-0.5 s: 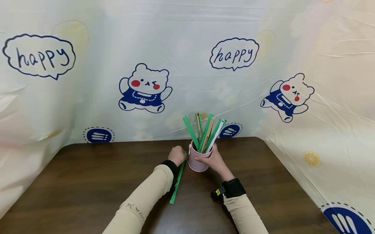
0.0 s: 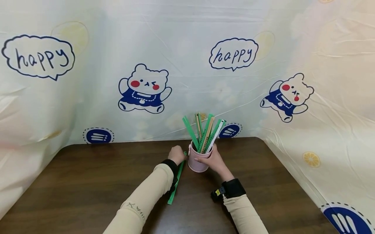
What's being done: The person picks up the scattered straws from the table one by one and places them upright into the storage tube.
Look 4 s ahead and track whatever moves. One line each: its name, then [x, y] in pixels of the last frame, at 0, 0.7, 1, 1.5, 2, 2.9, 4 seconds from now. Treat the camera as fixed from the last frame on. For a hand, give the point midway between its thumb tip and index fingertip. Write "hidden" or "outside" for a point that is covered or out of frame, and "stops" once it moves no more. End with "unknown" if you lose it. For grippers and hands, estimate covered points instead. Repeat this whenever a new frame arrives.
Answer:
green wrapped straw: [178, 179] [175, 173] [171, 161] [167, 139] [166, 122] [200, 124] [201, 142]
left hand: [178, 157] [172, 150] [164, 137] [160, 115] [158, 96] [194, 102] [198, 127]

